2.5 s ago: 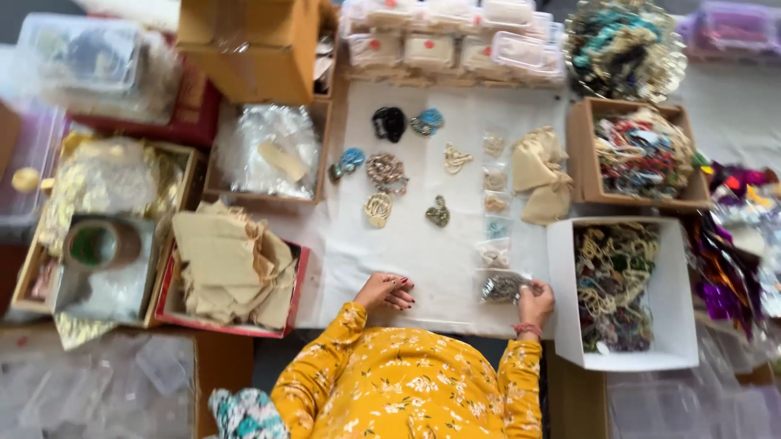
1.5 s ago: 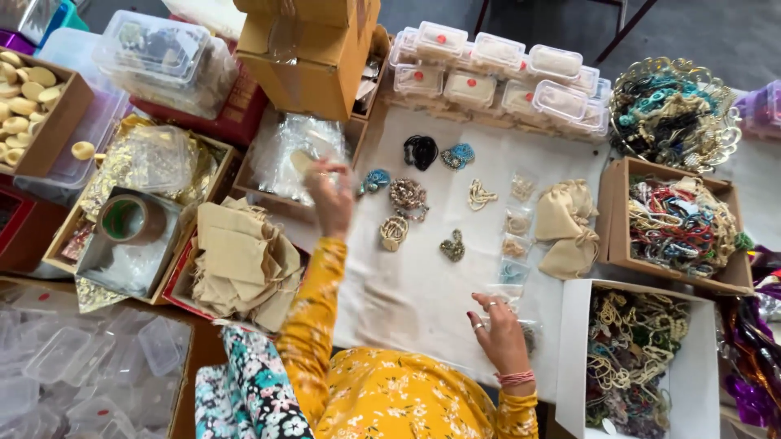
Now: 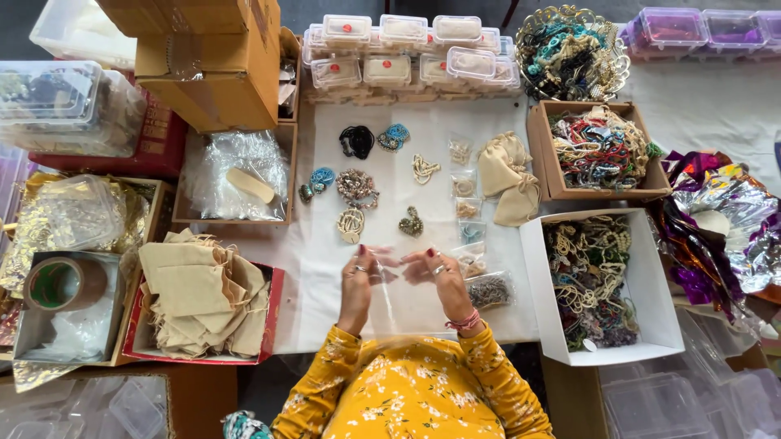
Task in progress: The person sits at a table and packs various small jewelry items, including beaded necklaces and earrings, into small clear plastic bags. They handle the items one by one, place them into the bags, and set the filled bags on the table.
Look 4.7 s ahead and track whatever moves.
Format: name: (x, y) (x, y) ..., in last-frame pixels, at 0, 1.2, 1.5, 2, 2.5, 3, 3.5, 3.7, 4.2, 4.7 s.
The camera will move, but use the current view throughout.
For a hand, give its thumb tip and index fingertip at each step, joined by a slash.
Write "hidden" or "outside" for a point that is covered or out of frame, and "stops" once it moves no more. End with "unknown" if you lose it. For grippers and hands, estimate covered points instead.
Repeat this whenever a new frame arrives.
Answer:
small clear plastic bag: (393, 273) (417, 288) (410, 279) (404, 252) (400, 256) (398, 266) (403, 268) (402, 272) (397, 283) (392, 284)
left hand: (362, 250)/(383, 250) (433, 296)/(403, 276) (412, 284)/(408, 280) (406, 278)/(400, 278) (417, 291)/(411, 285) (414, 299)/(410, 293) (422, 311)/(415, 279) (414, 324)/(409, 264) (402, 311)/(396, 261) (401, 315)/(391, 258)
right hand: (428, 255)/(408, 263) (421, 267)/(426, 267) (417, 272)/(424, 265) (420, 273)/(416, 267) (412, 287)/(403, 268) (409, 288)/(410, 267) (408, 292)/(406, 251) (402, 297)/(403, 252) (401, 302)/(397, 267) (398, 298)/(392, 265)

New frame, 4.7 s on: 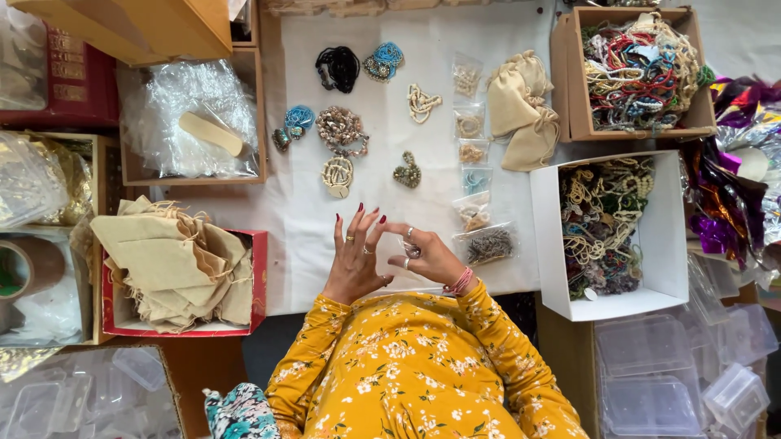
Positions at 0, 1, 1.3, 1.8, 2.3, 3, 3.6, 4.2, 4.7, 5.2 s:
small clear plastic bag: (384, 246) (329, 217) (339, 227) (352, 246) (350, 246) (372, 251) (369, 252) (363, 250) (366, 231) (370, 239)
pink and brown beaded necklace: (342, 129) (354, 115) (404, 129) (423, 208) (406, 235) (398, 248) (383, 252) (383, 258) (378, 229) (383, 239)
left hand: (394, 276)/(383, 220) (365, 235)/(301, 189) (375, 247)/(315, 199) (388, 257)/(332, 209) (382, 256)/(335, 217) (393, 265)/(364, 220) (368, 254)/(357, 209) (373, 264)/(371, 239) (364, 248)/(370, 233) (371, 257)/(377, 228)
right hand: (391, 262)/(384, 226) (358, 130)/(343, 115) (406, 131)/(401, 117) (429, 208)/(421, 184) (395, 239)/(395, 218) (388, 240)/(386, 232) (370, 246)/(368, 245) (388, 264)/(380, 251) (394, 236)/(386, 213) (401, 217)/(403, 205)

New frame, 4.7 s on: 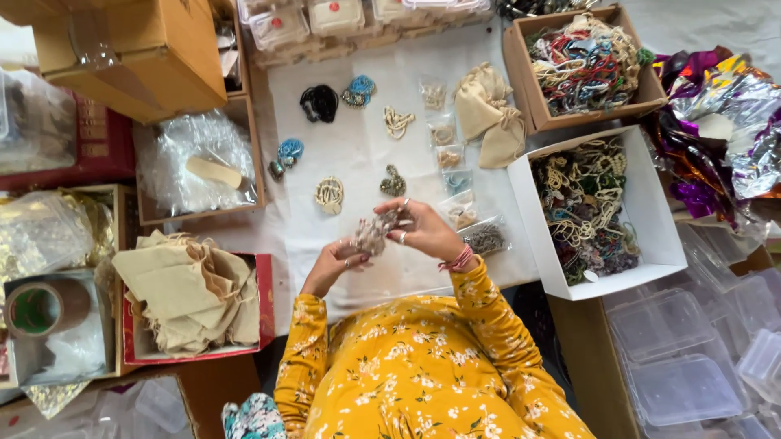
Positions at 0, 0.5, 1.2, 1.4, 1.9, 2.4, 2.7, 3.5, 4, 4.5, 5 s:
small clear plastic bag: (365, 241) (369, 247) (366, 237) (366, 236) (368, 239) (364, 237) (373, 236) (373, 235) (373, 237) (377, 239) (382, 242)
pink and brown beaded necklace: (373, 233) (379, 241) (374, 227) (377, 228) (374, 228) (366, 237) (374, 240) (369, 228) (370, 244) (376, 246) (382, 250)
left hand: (365, 257)/(369, 244) (372, 263)/(374, 237) (363, 248)/(369, 231) (366, 243)/(373, 230) (342, 244)/(365, 235) (333, 239)/(351, 205) (341, 247)/(362, 213) (347, 240)/(359, 211) (350, 238)/(361, 221) (328, 228)/(342, 213) (365, 248)/(370, 226)
right hand: (388, 235)/(378, 215) (392, 218)/(393, 206) (399, 218)/(392, 198) (386, 223)/(382, 203) (390, 224)/(392, 199) (393, 225)/(389, 221) (403, 215)/(400, 209) (408, 210)/(406, 207) stops

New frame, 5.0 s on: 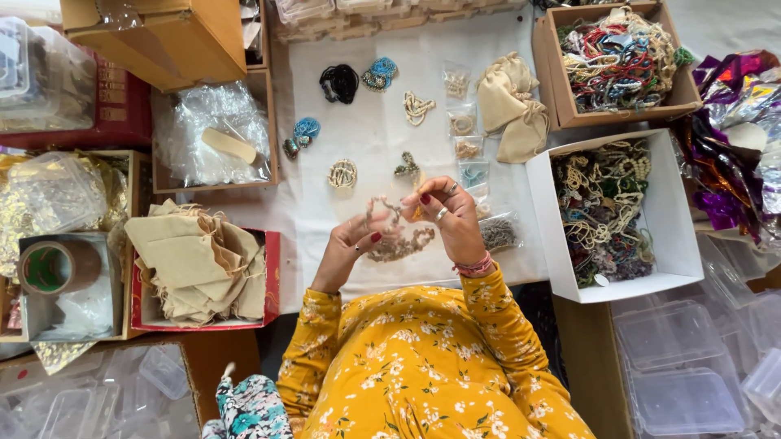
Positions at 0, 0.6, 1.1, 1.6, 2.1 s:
small clear plastic bag: (395, 229) (383, 206) (385, 206) (385, 218) (380, 215)
pink and brown beaded necklace: (395, 238) (380, 216) (386, 216) (385, 224) (382, 224)
left hand: (378, 234)/(384, 212) (346, 212)/(367, 196) (368, 219)/(370, 200) (364, 213)/(372, 212) (369, 216)/(364, 208)
right hand: (427, 200)/(422, 195) (421, 203)/(417, 187) (414, 203)/(408, 194) (406, 205)/(402, 203) (397, 214)/(395, 206)

